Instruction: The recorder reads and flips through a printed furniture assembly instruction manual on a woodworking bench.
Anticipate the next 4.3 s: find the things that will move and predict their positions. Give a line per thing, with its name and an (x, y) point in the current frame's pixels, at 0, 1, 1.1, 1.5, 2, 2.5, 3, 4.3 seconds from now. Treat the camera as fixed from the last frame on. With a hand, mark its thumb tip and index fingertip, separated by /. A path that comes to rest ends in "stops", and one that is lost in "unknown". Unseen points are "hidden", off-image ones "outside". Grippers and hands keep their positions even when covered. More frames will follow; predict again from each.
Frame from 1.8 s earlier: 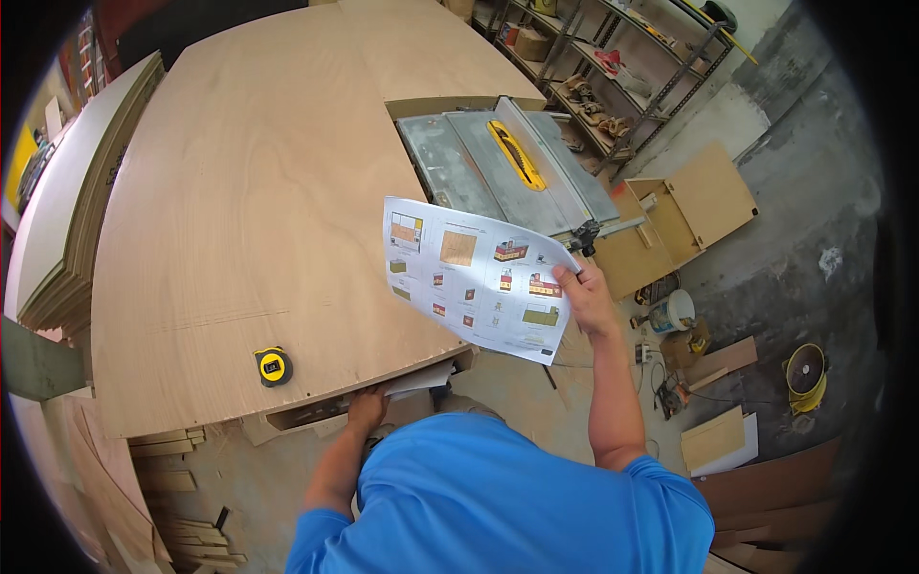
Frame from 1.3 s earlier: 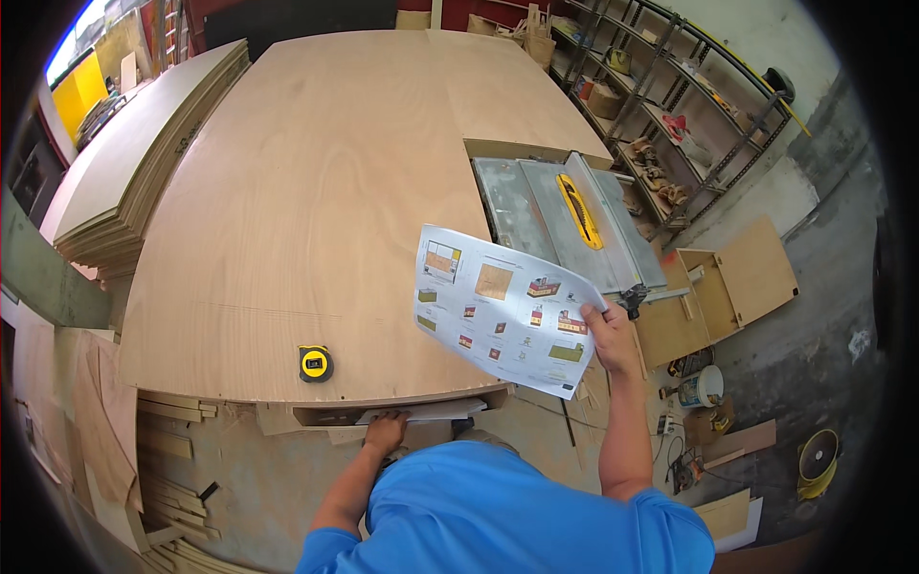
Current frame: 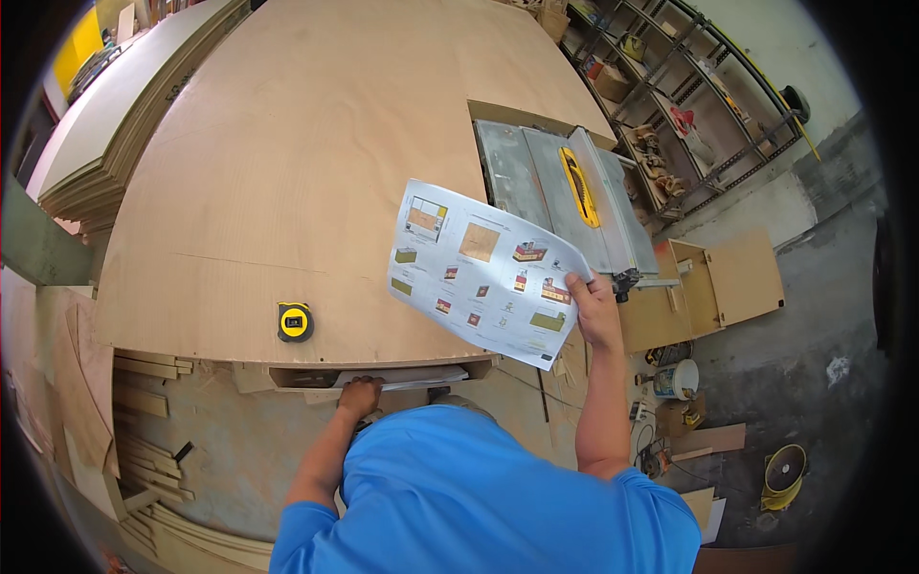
printed manual with a grid of colored parts: (485, 274) (483, 301) (484, 300) (484, 300) (480, 304) (478, 305) (474, 308) (471, 311)
right hand: (569, 275)/(557, 267) (556, 282)/(549, 281) (556, 281)/(549, 282) (556, 281)/(550, 281) (553, 283)/(546, 281) (552, 285)/(544, 283) (547, 285)/(540, 286) (544, 285)/(535, 285)

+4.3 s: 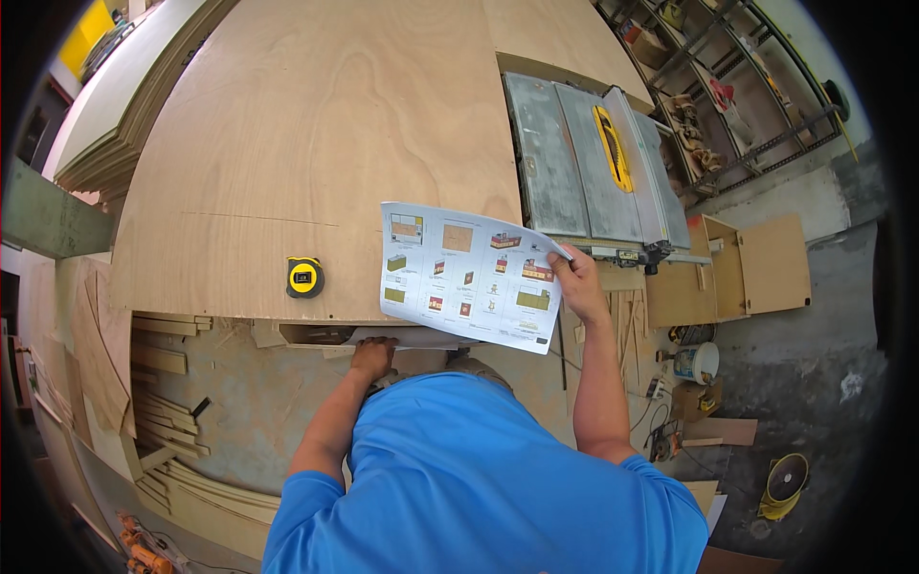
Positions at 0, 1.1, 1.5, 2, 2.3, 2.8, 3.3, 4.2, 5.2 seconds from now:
printed manual with a grid of colored parts: (470, 277) (481, 264) (495, 277) (468, 287) (467, 295) (455, 282) (480, 250) (481, 248) (479, 257)
printed manual with floor plan cover: hidden (418, 329) (444, 332) (376, 331) (373, 336) (366, 338) (418, 327) stops
right hand: (550, 255)/(541, 254) (541, 241)/(543, 236) (555, 255)/(554, 247) (537, 260)/(537, 261) (535, 268)/(534, 269) (524, 255)/(519, 255) (537, 247)/(542, 235) stops

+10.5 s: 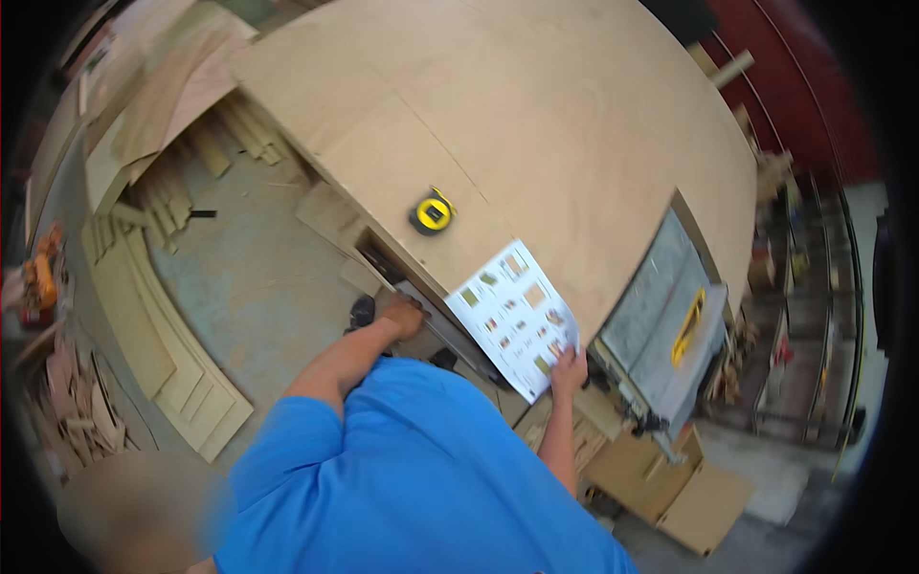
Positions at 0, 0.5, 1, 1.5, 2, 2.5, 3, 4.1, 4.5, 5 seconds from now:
printed manual with a grid of colored parts: (515, 319) (516, 319) (509, 321) (513, 321) (517, 322) (517, 322) (516, 321) (515, 322) (517, 321) (488, 333)
printed manual with floor plan cover: (444, 330) (442, 331) (478, 342) stops
left hand: (420, 323)/(427, 317) (418, 326)/(426, 315) (461, 396)/(469, 385) (394, 530)/(442, 518) (305, 495)/(364, 498) (432, 356)/(435, 358) (398, 313)/(404, 288) (397, 304)/(401, 294) stops
right hand: (570, 347)/(570, 346) (569, 351)/(566, 353) (565, 346)/(564, 347) (572, 344)/(560, 349) (572, 347)/(561, 349) (571, 347)/(561, 349) (566, 348)/(559, 347) (567, 350)/(560, 348) (564, 352)/(557, 351) (538, 369)/(532, 369)

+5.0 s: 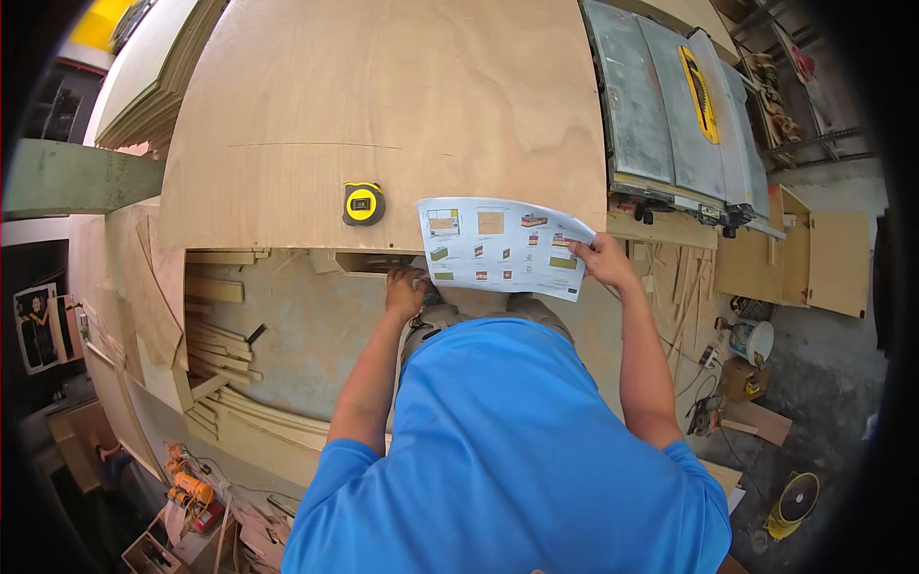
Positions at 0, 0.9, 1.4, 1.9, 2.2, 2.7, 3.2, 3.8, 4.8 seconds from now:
printed manual with a grid of colored parts: (503, 248) (514, 225) (514, 226) (516, 222) (515, 223) (514, 223) (514, 224) (515, 224) (509, 282)
printed manual with floor plan cover: (431, 277) (431, 277) (431, 277) (431, 277) (431, 277) (431, 277) (431, 277) (458, 283) (432, 275)
left hand: (425, 282)/(422, 274) (427, 281)/(424, 272) (427, 283)/(424, 273) (428, 280)/(425, 271) (427, 282)/(425, 272) (424, 282)/(421, 272) (425, 281)/(422, 272) (426, 283)/(424, 274) (406, 329)/(411, 322)
right hand: (571, 244)/(568, 247) (579, 228)/(577, 233) (578, 228)/(577, 234) (579, 227)/(579, 231) (578, 228)/(577, 233) (575, 229)/(573, 231) (576, 230)/(574, 234) (578, 229)/(576, 230) (601, 285)/(586, 272)

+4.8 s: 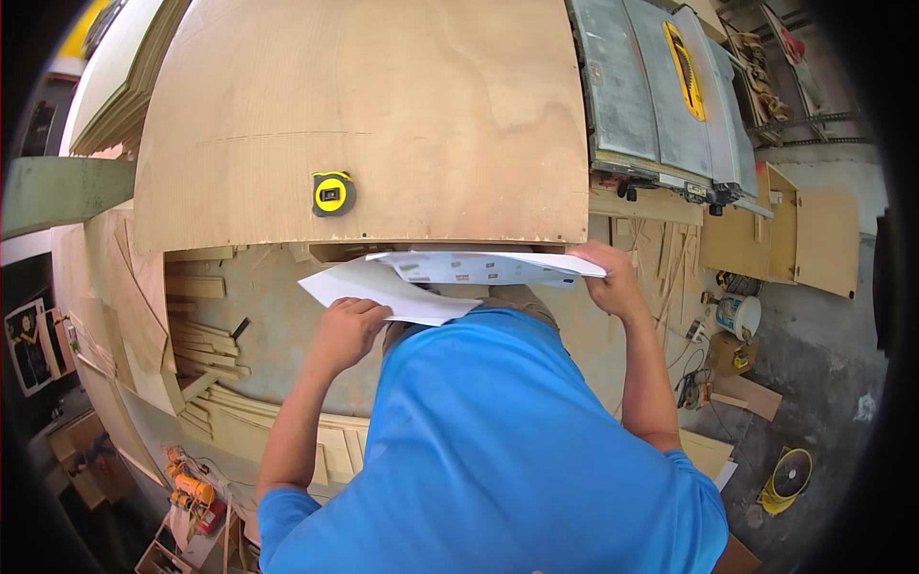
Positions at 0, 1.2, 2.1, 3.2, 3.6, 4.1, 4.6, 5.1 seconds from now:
printed manual with floor plan cover: (388, 293) (467, 205) (464, 199) (460, 199) (462, 198) (463, 196) stops
left hand: (384, 321)/(389, 313) (467, 161)/(471, 149) (367, 235)/(366, 236) (395, 254)/(411, 249) (404, 252)/(413, 248) (416, 247)/(424, 246) (418, 249)/(427, 243) (422, 249)/(431, 240)
right hand: (585, 267)/(568, 255) (535, 266)/(539, 262) (481, 260)/(471, 228) (481, 262)/(474, 229) (467, 265)/(465, 230) (440, 274)/(436, 253) (438, 271)/(438, 250) (437, 271)/(444, 249)

